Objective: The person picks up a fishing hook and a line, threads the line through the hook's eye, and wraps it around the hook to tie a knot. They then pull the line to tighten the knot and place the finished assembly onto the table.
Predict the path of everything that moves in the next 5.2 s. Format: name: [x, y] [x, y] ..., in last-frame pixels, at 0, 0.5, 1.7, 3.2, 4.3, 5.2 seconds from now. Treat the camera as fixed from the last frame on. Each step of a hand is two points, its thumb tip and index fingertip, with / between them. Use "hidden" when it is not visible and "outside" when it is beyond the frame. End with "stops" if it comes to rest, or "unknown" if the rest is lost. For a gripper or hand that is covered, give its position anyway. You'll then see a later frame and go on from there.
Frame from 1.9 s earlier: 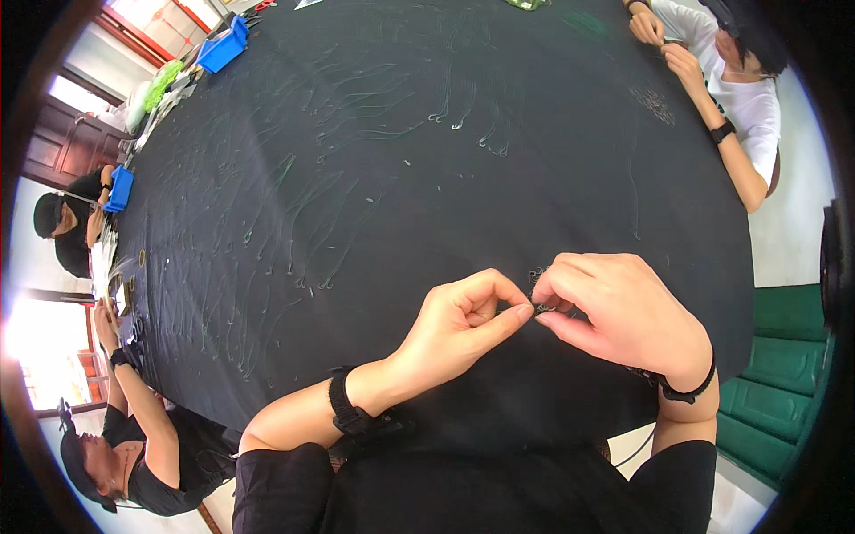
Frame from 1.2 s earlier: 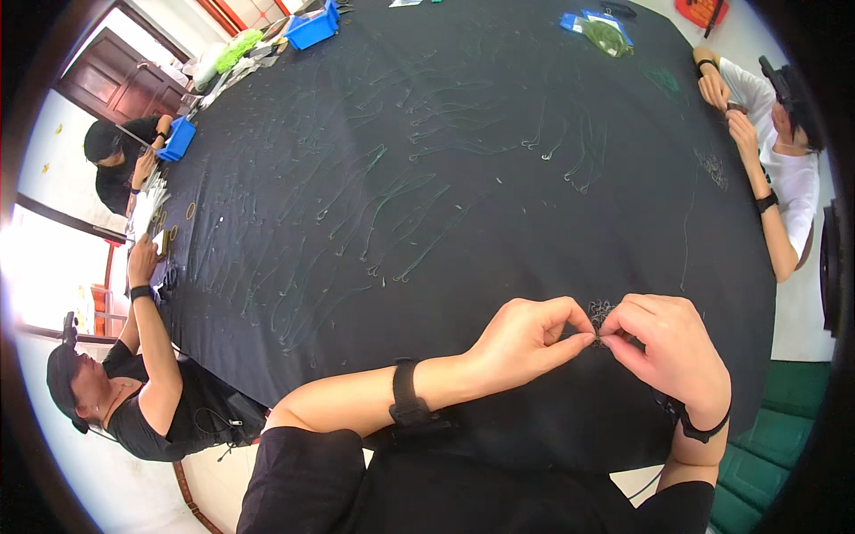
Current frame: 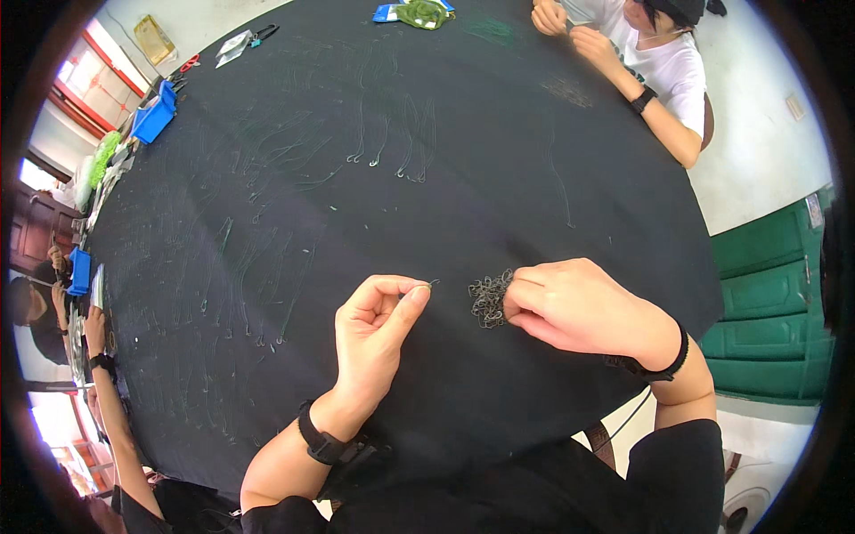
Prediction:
small metal fishing hook: [433, 283] [448, 295] [442, 276] [445, 283] [441, 289] [455, 294]
thin green fishing line: hidden hidden [445, 275] [448, 279] [443, 284] [457, 302]
left hand: [420, 289]/[421, 285] [436, 303]/[438, 295] [430, 280]/[434, 279] [437, 293]/[437, 291] [430, 295]/[430, 294] [444, 296]/[447, 295]
right hand: [519, 318]/[527, 311] [457, 317]/[465, 308] [456, 294]/[466, 292] [461, 290]/[468, 286] [462, 292]/[470, 287] [473, 298]/[483, 300]

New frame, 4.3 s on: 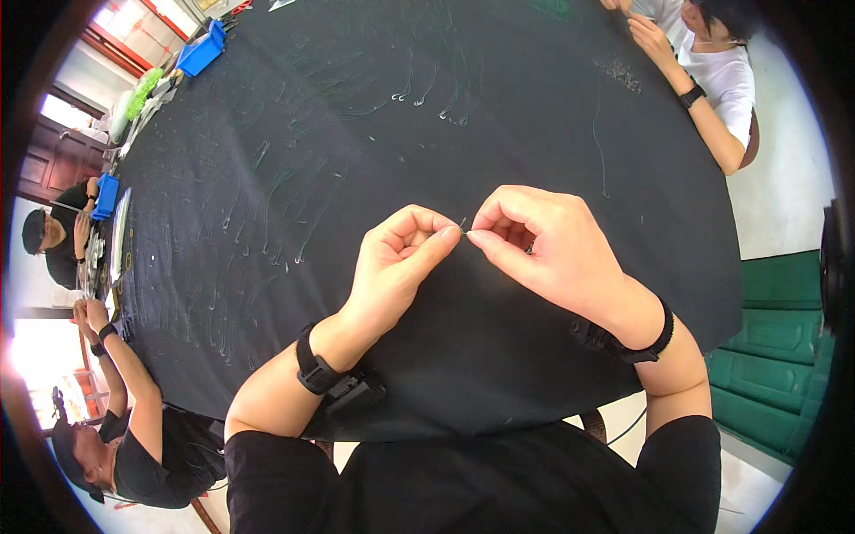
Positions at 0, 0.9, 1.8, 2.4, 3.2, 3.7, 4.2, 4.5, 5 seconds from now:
small metal fishing hook: [462, 230] [475, 238] [480, 240] [478, 247] [476, 245] [479, 246] [476, 245] [469, 231] [468, 235]
thin green fishing line: [465, 223] [476, 244] [482, 240] [481, 248] [478, 248] [481, 247] [482, 245] stops
left hand: [450, 233]/[451, 233] [464, 236]/[467, 238] [467, 241]/[470, 250] [470, 245]/[472, 258] [464, 245]/[464, 259] [469, 248]/[469, 253] [466, 247]/[463, 252] [455, 230]/[457, 234] [440, 238]/[446, 232]
right hand: [483, 234]/[491, 230] [492, 243]/[502, 245] [503, 242]/[506, 240] [490, 257]/[499, 241] [495, 245]/[496, 241] [497, 246]/[498, 238] [494, 246]/[497, 238] [489, 241]/[465, 198] [435, 326]/[438, 333]

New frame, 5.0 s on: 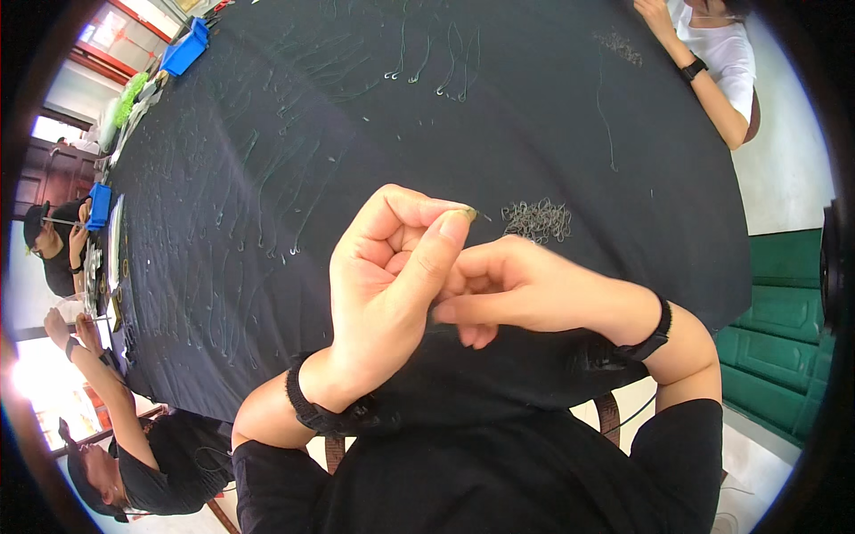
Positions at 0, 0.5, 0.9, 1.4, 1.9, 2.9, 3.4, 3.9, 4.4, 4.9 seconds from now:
small metal fishing hook: [474, 212] [441, 199] [454, 208] [476, 222] [489, 237] [487, 235] [476, 232] [481, 226] [485, 227] [487, 230]
thin green fishing line: [485, 218] [523, 206] [478, 238] [484, 244] [492, 232] [490, 234] [485, 230] [485, 215] [490, 222] [491, 234]
left hand: [444, 217]/[450, 211] [429, 196]/[430, 204] [443, 209]/[442, 213] [463, 225]/[459, 228] [477, 239]/[473, 240] [473, 240]/[468, 238] [465, 240]/[454, 242] [467, 230]/[464, 231] stops
right hand: [442, 313]/[445, 321] [669, 97]/[651, 129] [548, 154]/[527, 135] [517, 205]/[502, 172] [516, 222]/[493, 193] [509, 227]/[487, 200] [511, 229]/[504, 216] [509, 215]/[516, 213] [510, 220]/[515, 217] [512, 226]/[515, 221]

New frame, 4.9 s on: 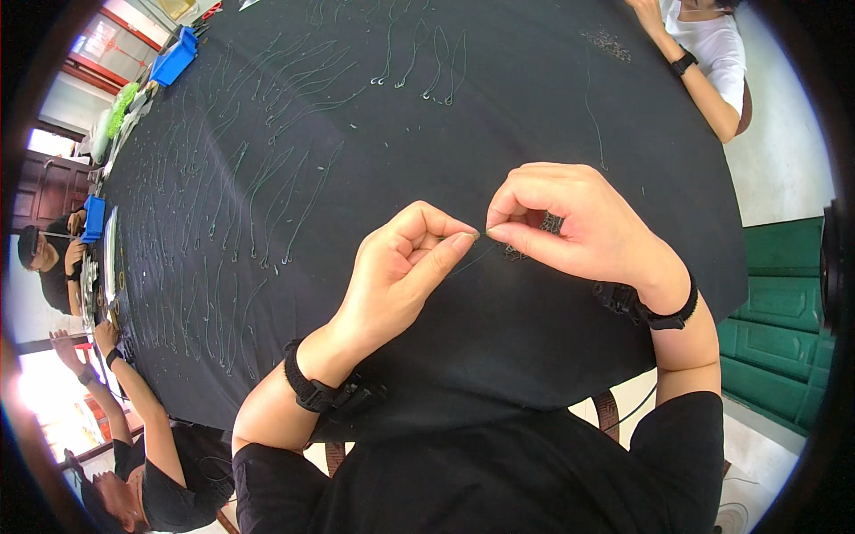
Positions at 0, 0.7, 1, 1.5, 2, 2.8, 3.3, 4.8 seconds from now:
thin green fishing line: [482, 238] [471, 261] [474, 233] [473, 237] [472, 216] [482, 231] [486, 237] [477, 230]
right hand: [503, 229]/[506, 224] [484, 246]/[477, 220] [492, 233]/[486, 205] [493, 239]/[489, 224] [496, 217]/[502, 216] [496, 229]/[504, 230] [498, 235]/[505, 236] [496, 234]/[490, 207]

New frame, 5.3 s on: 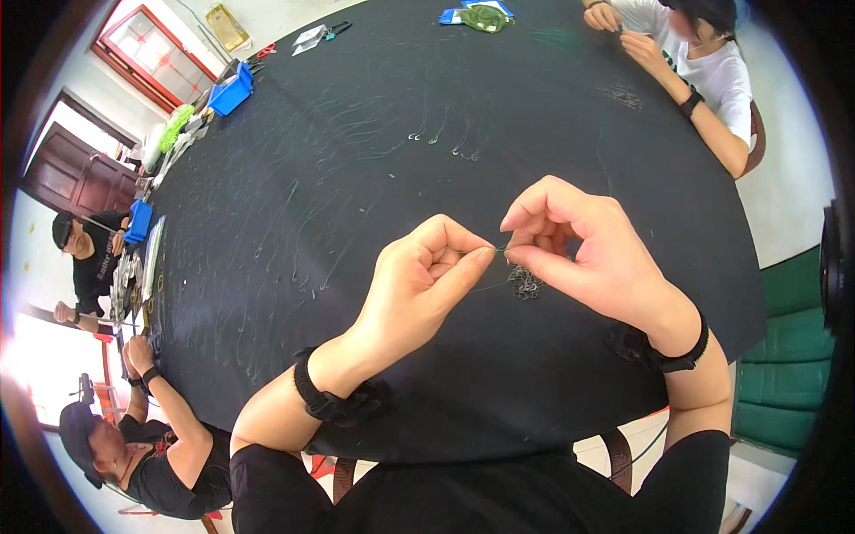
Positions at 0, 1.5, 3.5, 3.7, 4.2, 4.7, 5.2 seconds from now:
small metal fishing hook: [496, 250] [469, 234] [493, 253] [493, 252] [490, 258] [490, 256] [480, 254]
thin green fishing line: [502, 250] [476, 246] [497, 251] [498, 251] [489, 267] [492, 258] [489, 250]
left hand: [482, 253]/[477, 256] [460, 235]/[452, 239] [480, 255]/[479, 255] [479, 256]/[479, 256] [480, 259]/[474, 263] [478, 258]/[471, 264] [472, 255]/[461, 261]
right hand: [517, 254]/[515, 229] [492, 262]/[500, 260] [507, 250]/[510, 250] [508, 251]/[512, 251] [497, 275]/[498, 244] [503, 261]/[504, 237] [501, 246]/[503, 242]

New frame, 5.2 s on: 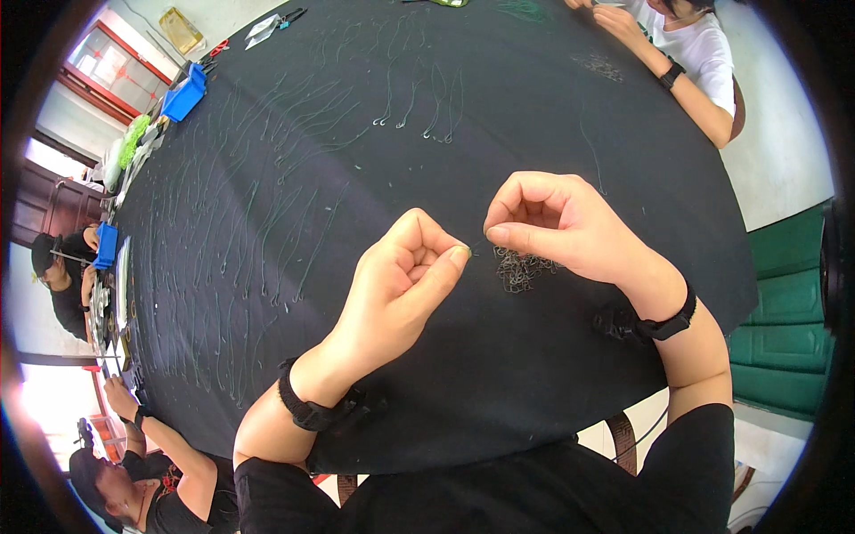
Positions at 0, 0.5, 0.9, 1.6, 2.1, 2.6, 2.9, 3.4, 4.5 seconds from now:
small metal fishing hook: [469, 250] [457, 238] [457, 236] [452, 231] [462, 249] [471, 251] [462, 242] stops
thin green fishing line: [478, 244] [459, 254] [461, 248] [456, 249] [463, 250] [470, 242] [464, 244] [458, 265] [466, 264]
left hand: [460, 251]/[448, 259] [443, 236]/[437, 244] [448, 241]/[436, 248] [440, 236]/[430, 244] [452, 258]/[444, 259] [457, 257]/[444, 259] [448, 250]/[439, 254] [445, 245]/[441, 246] [458, 252]/[450, 250]
right hand: [492, 238]/[493, 234] [467, 268]/[478, 269] [480, 262]/[486, 256] [464, 272]/[470, 270] [480, 250]/[478, 245] [474, 228]/[476, 231] [464, 246]/[476, 254] [471, 258]/[470, 252] [477, 243]/[478, 240]

